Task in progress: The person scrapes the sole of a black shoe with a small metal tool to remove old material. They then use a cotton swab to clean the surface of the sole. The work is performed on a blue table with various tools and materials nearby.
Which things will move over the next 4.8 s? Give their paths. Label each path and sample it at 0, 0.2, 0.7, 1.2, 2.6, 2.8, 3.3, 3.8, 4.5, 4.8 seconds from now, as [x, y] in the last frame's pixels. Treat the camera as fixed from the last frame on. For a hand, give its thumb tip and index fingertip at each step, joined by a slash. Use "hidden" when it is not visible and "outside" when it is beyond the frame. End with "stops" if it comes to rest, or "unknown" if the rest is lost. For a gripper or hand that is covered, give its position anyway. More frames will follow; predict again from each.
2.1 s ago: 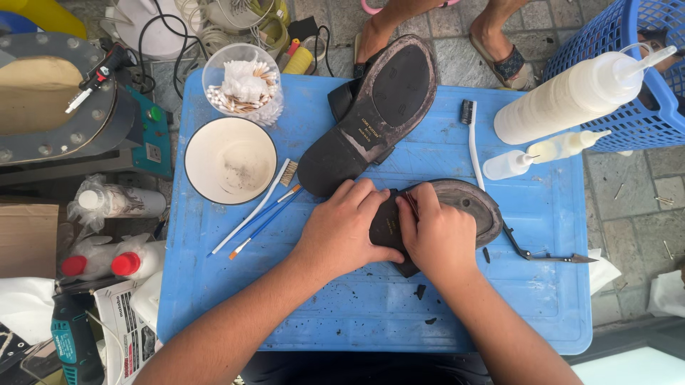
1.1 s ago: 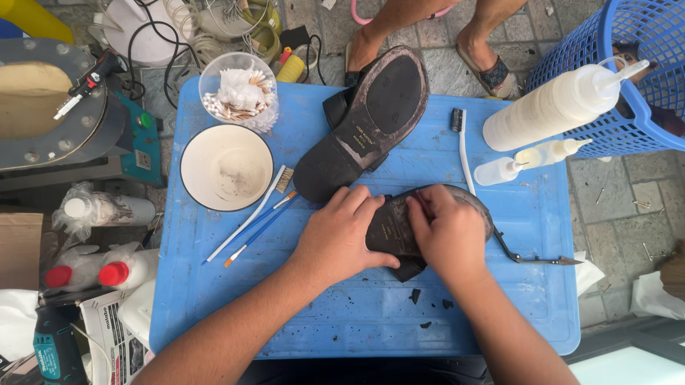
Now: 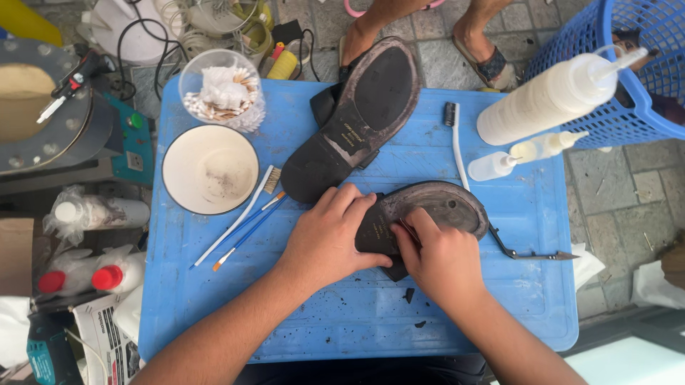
small reddish-brown sandpaper piece: [410, 231] [403, 204] [411, 199] [423, 199] [405, 205] [413, 203] [432, 196] [423, 198] [401, 214] [396, 214]
left hand: [386, 268]/[369, 195] [386, 268]/[370, 195] [386, 266]/[370, 195] [382, 263]/[368, 193] [385, 266]/[368, 197] [385, 268]/[371, 196] [384, 264]/[369, 191] [385, 265]/[369, 189] [391, 232]/[397, 199] [391, 235]/[394, 196]
right hand: [396, 226]/[411, 226] [388, 203]/[400, 200] [413, 204]/[409, 188] [425, 204]/[421, 187] [412, 217]/[397, 198] [399, 220]/[391, 198] [424, 202]/[440, 176] [420, 207]/[433, 180] [407, 236]/[411, 189] [407, 234]/[408, 192]

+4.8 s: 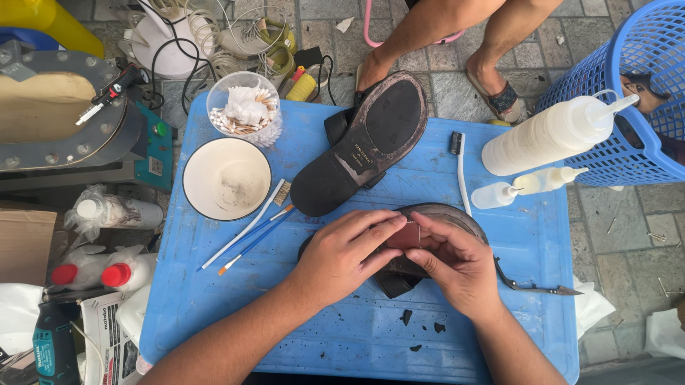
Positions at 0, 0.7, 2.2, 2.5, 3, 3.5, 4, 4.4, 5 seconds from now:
small reddish-brown sandpaper piece: [405, 236] [407, 234] [420, 230] [429, 223] [413, 222] hidden hidden hidden [425, 215]
left hand: [398, 257]/[403, 219] [399, 249]/[402, 224] [388, 289]/[380, 212] [389, 285]/[381, 211] stops
right hand: [414, 257]/[417, 216] [412, 249]/[413, 224] [413, 251]/[415, 225] [441, 232]/[432, 218] [426, 238]/[420, 221] [429, 247]/[408, 222] [428, 250]/[406, 226] [431, 248]/[409, 229] [416, 224]/[421, 205]

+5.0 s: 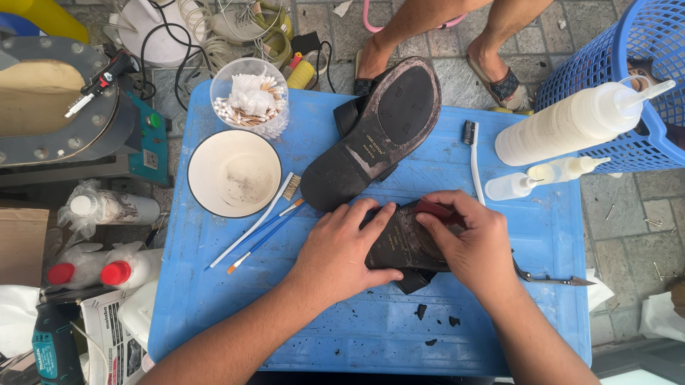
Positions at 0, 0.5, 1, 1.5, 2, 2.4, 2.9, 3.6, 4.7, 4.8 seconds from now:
small reddish-brown sandpaper piece: [432, 210] [433, 216] [435, 214] [437, 216] [426, 222] [420, 217] [425, 227] [432, 220] [428, 236] [428, 227]
right hand: [422, 219]/[428, 199] [416, 214]/[425, 205] [414, 214]/[421, 208] [420, 212]/[425, 204] [413, 215]/[419, 208] [407, 218]/[418, 213] [410, 223]/[420, 219] [412, 217]/[422, 216] [410, 229]/[422, 231] [412, 223]/[423, 227]

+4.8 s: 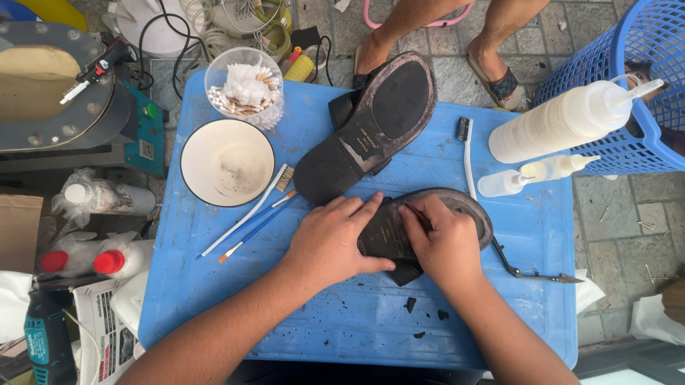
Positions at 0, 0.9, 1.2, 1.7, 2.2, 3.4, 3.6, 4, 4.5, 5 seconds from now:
small reddish-brown sandpaper piece: [421, 217] [421, 238] [415, 215] [416, 226] [425, 214] [425, 218] [413, 228] [429, 204] [414, 224] [414, 221]
right hand: [405, 213]/[416, 217] [405, 227]/[418, 229] [399, 212]/[410, 213] [400, 216]/[413, 217] [410, 206]/[420, 208] [406, 208]/[418, 207] [401, 216]/[411, 215] [412, 203]/[421, 207] [401, 223]/[413, 220] [400, 220]/[410, 217]

